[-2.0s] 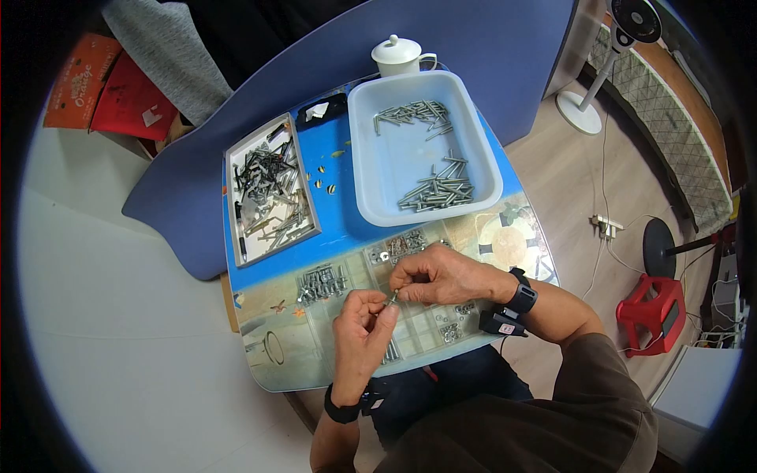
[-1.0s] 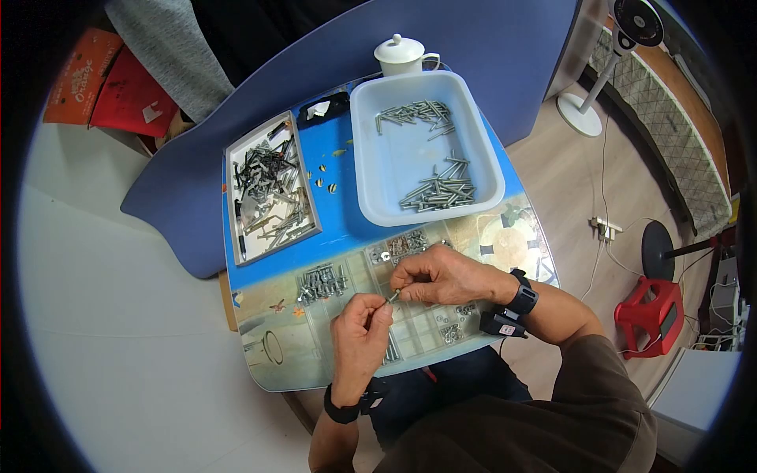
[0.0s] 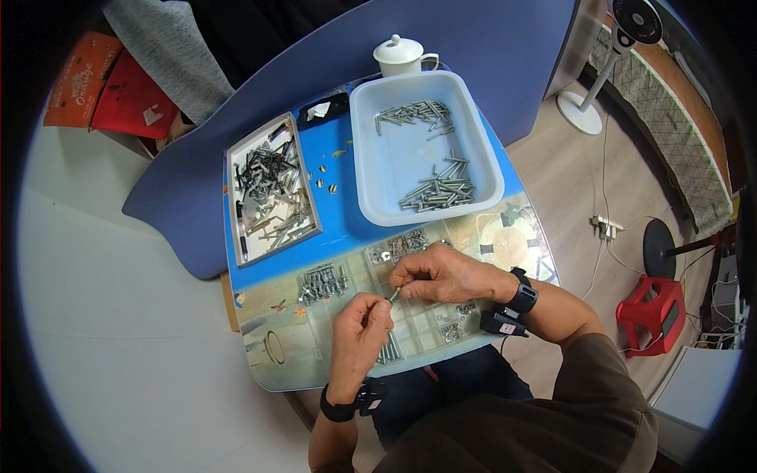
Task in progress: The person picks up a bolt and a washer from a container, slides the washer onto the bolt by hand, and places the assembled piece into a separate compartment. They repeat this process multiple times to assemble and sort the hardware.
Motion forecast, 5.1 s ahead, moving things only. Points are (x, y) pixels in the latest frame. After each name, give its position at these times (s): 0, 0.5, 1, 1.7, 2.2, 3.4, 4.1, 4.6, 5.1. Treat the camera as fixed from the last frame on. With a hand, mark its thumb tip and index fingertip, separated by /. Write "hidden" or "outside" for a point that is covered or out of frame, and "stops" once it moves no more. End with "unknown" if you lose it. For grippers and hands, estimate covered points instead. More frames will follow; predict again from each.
silver bolt: (393, 297) (393, 298) (390, 295) (358, 314) (347, 323) (376, 328) (338, 339) (337, 348) (337, 349)
small metal nut: (399, 290) (397, 291) (396, 289) (402, 262) (438, 251) hidden hidden hidden hidden
left hand: (386, 305)/(388, 311) (387, 306)/(389, 316) (381, 305)/(386, 312) (354, 321)/(359, 323) (341, 330)/(343, 330) (373, 333)/(370, 333) (339, 348)/(335, 346) (342, 354)/(333, 358) (337, 357)/(333, 358)
right hand: (403, 298)/(400, 289) (403, 298)/(400, 289) (403, 296)/(400, 289) (411, 270)/(405, 257) (451, 257)/(447, 246) (379, 343)/(371, 324) (388, 266)/(381, 250) (384, 281)/(374, 265) (358, 274)/(348, 268)

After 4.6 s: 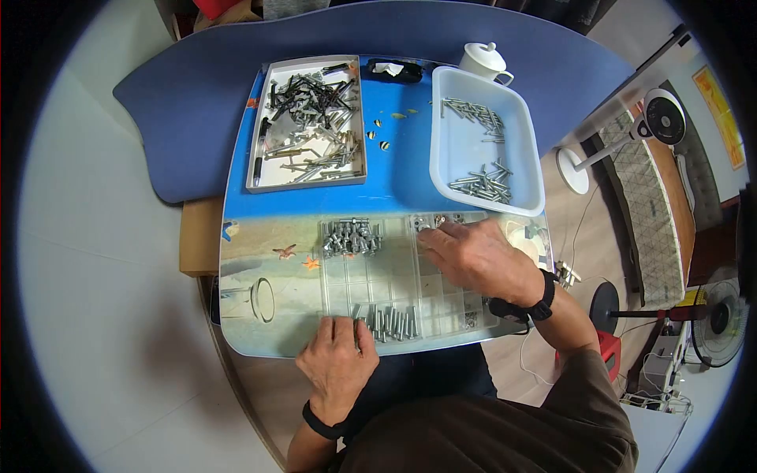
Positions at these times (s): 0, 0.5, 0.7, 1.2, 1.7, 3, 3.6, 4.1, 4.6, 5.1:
silver bolt: hidden hidden (377, 236) (402, 269) (423, 294) (446, 273) (436, 279) stops
left hand: (360, 322)/(348, 326) (353, 325)/(347, 326) (351, 322)/(346, 324) (375, 317)/(359, 297) (423, 305)/(413, 291) (431, 284)/(429, 281) (427, 281)/(424, 291) (423, 279)/(417, 288) (423, 277)/(416, 285) (423, 275)/(419, 281)
right hand: (437, 252)/(433, 233) (404, 238)/(392, 229) (405, 240)/(394, 232) (428, 263)/(423, 252) (441, 292)/(442, 282) (455, 282)/(448, 269) (452, 281)/(448, 274) (452, 280)/(444, 271) (452, 279)/(445, 271) (457, 273)/(447, 264)

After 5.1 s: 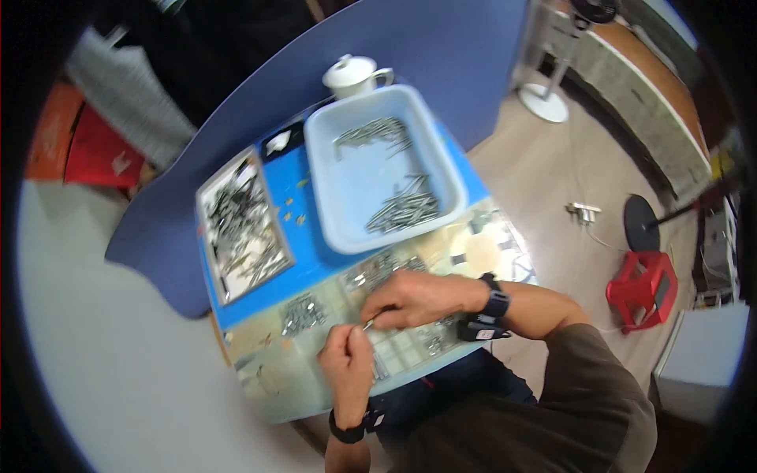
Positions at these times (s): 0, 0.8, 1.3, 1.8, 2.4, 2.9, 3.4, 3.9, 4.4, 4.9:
left hand: (357, 330)/(361, 334) (337, 321)/(347, 335) (358, 328)/(360, 329) (365, 333)/(365, 343) (360, 334)/(351, 328) (354, 330)/(354, 346) (347, 326)/(360, 344) (356, 330)/(358, 331) (355, 328)/(357, 330) (353, 324)/(357, 328)
right hand: (378, 322)/(369, 316) (380, 331)/(376, 325) (378, 331)/(374, 323) (371, 325)/(368, 323) (379, 335)/(379, 326) (378, 341)/(387, 326) (394, 329)/(385, 318) (380, 326)/(375, 315) stops

